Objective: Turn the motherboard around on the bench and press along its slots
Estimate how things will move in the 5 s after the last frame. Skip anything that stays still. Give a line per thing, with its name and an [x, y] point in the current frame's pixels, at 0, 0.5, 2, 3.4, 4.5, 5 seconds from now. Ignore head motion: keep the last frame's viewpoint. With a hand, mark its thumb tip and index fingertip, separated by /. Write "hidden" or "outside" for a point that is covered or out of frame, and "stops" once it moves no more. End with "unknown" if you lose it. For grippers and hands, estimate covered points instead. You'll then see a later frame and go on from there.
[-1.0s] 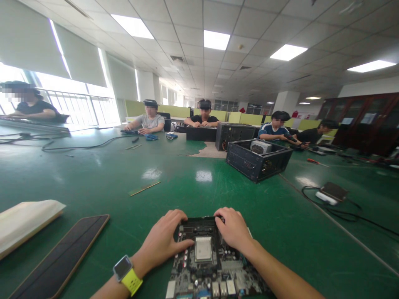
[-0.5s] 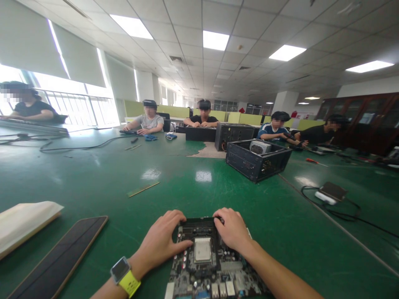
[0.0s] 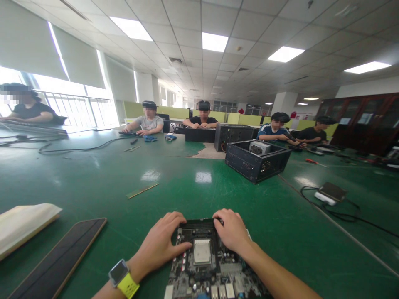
black motherboard: [213, 264] [214, 263] [284, 219] [222, 266] stops
RAM stick: [199, 222] [200, 221] [262, 196] [202, 231] stops
left hand: [189, 245]/[188, 227] [188, 242]/[188, 227] [181, 228]/[183, 223] [189, 250]/[194, 240] [191, 249]/[190, 244] [190, 248]/[191, 242]
right hand: [216, 219]/[213, 222] [215, 219]/[213, 215] [242, 210]/[243, 214] [217, 228]/[213, 230] stops

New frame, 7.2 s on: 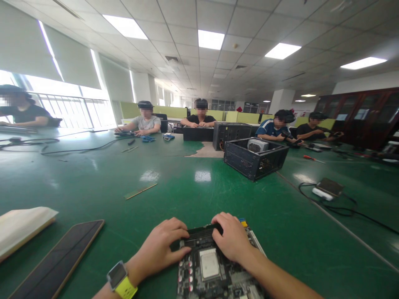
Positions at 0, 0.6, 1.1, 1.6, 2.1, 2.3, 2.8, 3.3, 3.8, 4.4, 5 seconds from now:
black motherboard: [221, 266] [221, 265] [220, 266] [254, 227] [275, 203] [267, 207] [222, 262] [221, 260] [221, 262] [234, 242] [285, 206]
RAM stick: [200, 230] [201, 229] [198, 232] [253, 189] [253, 189] [253, 189] [253, 189] [206, 223] [203, 224] [218, 213] [218, 213]
left hand: [188, 247]/[190, 241] [188, 248]/[191, 241] [184, 236]/[188, 230] [181, 229]/[184, 226] [181, 230]/[184, 227] [182, 230]/[186, 227] [188, 248]/[195, 236] [190, 248]/[195, 230] [188, 243]/[191, 227] [182, 231]/[184, 223] [183, 230]/[184, 223]
right hand: [216, 229]/[213, 227] [216, 229]/[213, 228] [204, 241]/[202, 232] unknown

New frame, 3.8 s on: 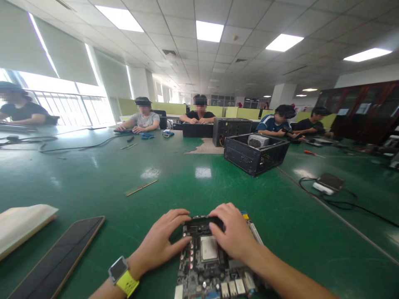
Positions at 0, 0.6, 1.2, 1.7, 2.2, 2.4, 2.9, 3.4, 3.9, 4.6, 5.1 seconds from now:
black motherboard: [221, 256] [235, 236] [286, 201] [220, 240] [215, 252] [215, 253] [215, 252] [215, 252] [215, 252] [221, 245] [223, 241]
RAM stick: [203, 219] [219, 209] [219, 209] [219, 209] [203, 215] stops
left hand: [188, 238]/[192, 222] [183, 227]/[184, 218] [183, 225]/[184, 219] [189, 237]/[193, 227] [190, 241]/[193, 222] [190, 241]/[193, 222] [190, 242]/[192, 224] [189, 242]/[191, 225] [190, 242]/[191, 225] [187, 236]/[191, 223] [184, 227]/[186, 216]
right hand: [212, 227]/[210, 221] [192, 263]/[196, 260] [254, 201]/[255, 201] [190, 282]/[184, 260] [220, 212]/[216, 211] [220, 212]/[216, 211] [220, 212]/[216, 210] [220, 212]/[216, 210] [220, 212]/[216, 210] outside/[166, 279] outside/[175, 293]

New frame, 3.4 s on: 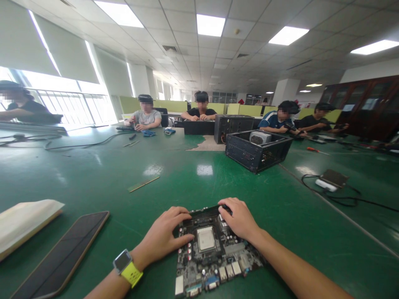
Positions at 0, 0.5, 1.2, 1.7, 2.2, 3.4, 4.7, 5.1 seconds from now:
black motherboard: [217, 247] [217, 246] [222, 240] [224, 236] [277, 205] [225, 245] [221, 252] [221, 252]
left hand: [191, 236]/[193, 220] [191, 236]/[193, 220] [189, 231]/[193, 218] [186, 222]/[188, 212] [186, 222]/[188, 213] [193, 236]/[198, 224] stops
right hand: [221, 208]/[218, 206] [221, 208]/[218, 206] [171, 298]/[169, 271] [179, 292]/[178, 284] [240, 200]/[236, 202] [190, 297]/[177, 286] [223, 217]/[219, 219] [223, 217]/[219, 219]

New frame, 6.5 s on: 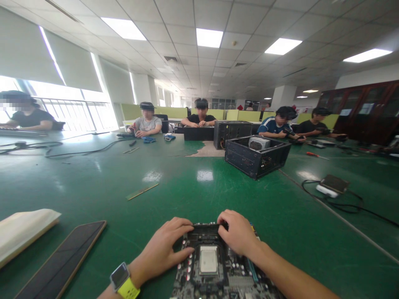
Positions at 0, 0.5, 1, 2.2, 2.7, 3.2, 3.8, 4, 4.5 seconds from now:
black motherboard: [221, 263] [222, 264] [221, 263] [226, 261] [253, 236] [284, 213] [232, 269] [231, 268] [234, 282]
left hand: [192, 249]/[197, 233] [192, 249]/[197, 232] [191, 249]/[197, 231] [189, 242]/[194, 231] [186, 236]/[190, 228] [186, 235]/[191, 227] [193, 256]/[199, 242] [193, 254]/[199, 242] [194, 252]/[198, 243]

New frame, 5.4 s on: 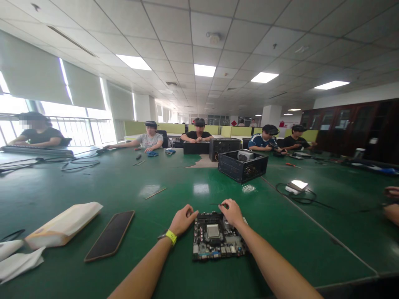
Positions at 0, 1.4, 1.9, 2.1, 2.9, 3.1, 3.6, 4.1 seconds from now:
RAM stick: [210, 213] [248, 186] [241, 184] [224, 187] [213, 210] [209, 207] [208, 207] [209, 211]
right hand: [221, 206]/[221, 208] [241, 193]/[243, 193] [235, 191]/[234, 195] [221, 194]/[222, 200] [214, 211]/[211, 212] [216, 208]/[213, 205] [219, 205]/[217, 204] [222, 212]/[219, 213]

